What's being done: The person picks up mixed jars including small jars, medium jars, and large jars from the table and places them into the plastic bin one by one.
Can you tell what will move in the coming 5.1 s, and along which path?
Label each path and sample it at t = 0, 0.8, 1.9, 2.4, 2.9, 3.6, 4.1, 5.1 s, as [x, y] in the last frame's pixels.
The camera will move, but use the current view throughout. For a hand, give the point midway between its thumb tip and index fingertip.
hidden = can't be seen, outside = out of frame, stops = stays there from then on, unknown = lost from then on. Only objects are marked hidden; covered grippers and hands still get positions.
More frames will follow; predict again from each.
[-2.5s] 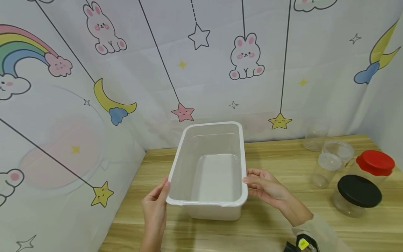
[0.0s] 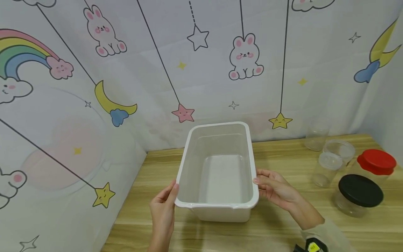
white plastic bin: [219, 172] [221, 172] [225, 171] [227, 170] [229, 170] [230, 173] [232, 173] [235, 173]
left hand: [174, 182] [177, 182] [181, 181] [183, 181] [184, 181] [184, 183] [186, 183] [189, 183]
right hand: [248, 177] [251, 176] [256, 175] [258, 175] [260, 175] [261, 178] [264, 179] [267, 178]

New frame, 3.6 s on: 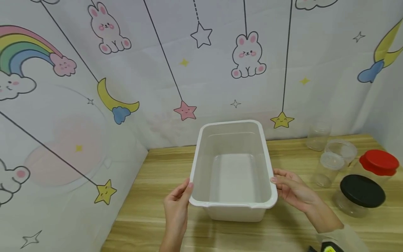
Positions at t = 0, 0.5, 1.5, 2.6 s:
white plastic bin: [233, 170] [235, 170] [238, 170] [242, 170]
left hand: [188, 180] [189, 180] [192, 180] [196, 181]
right hand: [264, 175] [266, 175] [270, 175] [275, 175]

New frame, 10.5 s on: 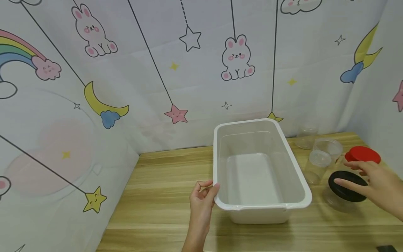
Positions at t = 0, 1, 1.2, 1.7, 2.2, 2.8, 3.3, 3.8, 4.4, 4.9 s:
clear jar with black lid: [344, 192] [344, 192] [344, 192] [343, 191] [344, 192] [346, 192] [349, 190] [352, 182] [353, 170] [353, 163]
right hand: [334, 171] [335, 180] [335, 180] [334, 180] [335, 180] [338, 181] [340, 179] [344, 172] [343, 162] [346, 154]

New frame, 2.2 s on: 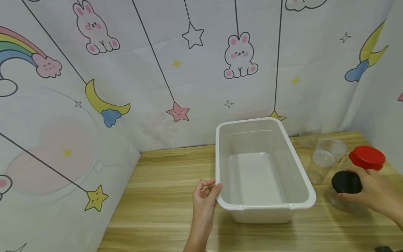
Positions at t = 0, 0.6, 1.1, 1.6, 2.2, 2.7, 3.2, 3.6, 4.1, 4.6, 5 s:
clear jar with black lid: [348, 192] [351, 192] [354, 190] [357, 182] [358, 171] [358, 163] [356, 155] [351, 149] [340, 140] [326, 131] [317, 126]
right hand: [338, 180] [341, 181] [344, 179] [349, 172] [348, 162] [351, 154] [347, 147] [344, 141] [333, 131] [318, 121] [309, 116]

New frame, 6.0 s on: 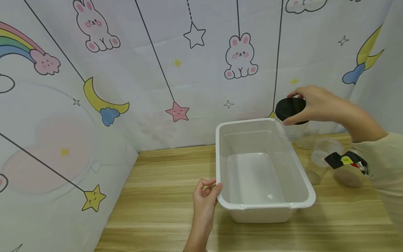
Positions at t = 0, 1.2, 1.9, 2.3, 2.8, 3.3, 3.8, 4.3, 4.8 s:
clear jar with black lid: [291, 120] [262, 123] [252, 128] [249, 130] [244, 134] [239, 139] [236, 142] [234, 144] [233, 148]
right hand: [280, 111] [252, 116] [243, 121] [239, 123] [234, 127] [229, 132] [226, 136] [225, 138] [224, 142]

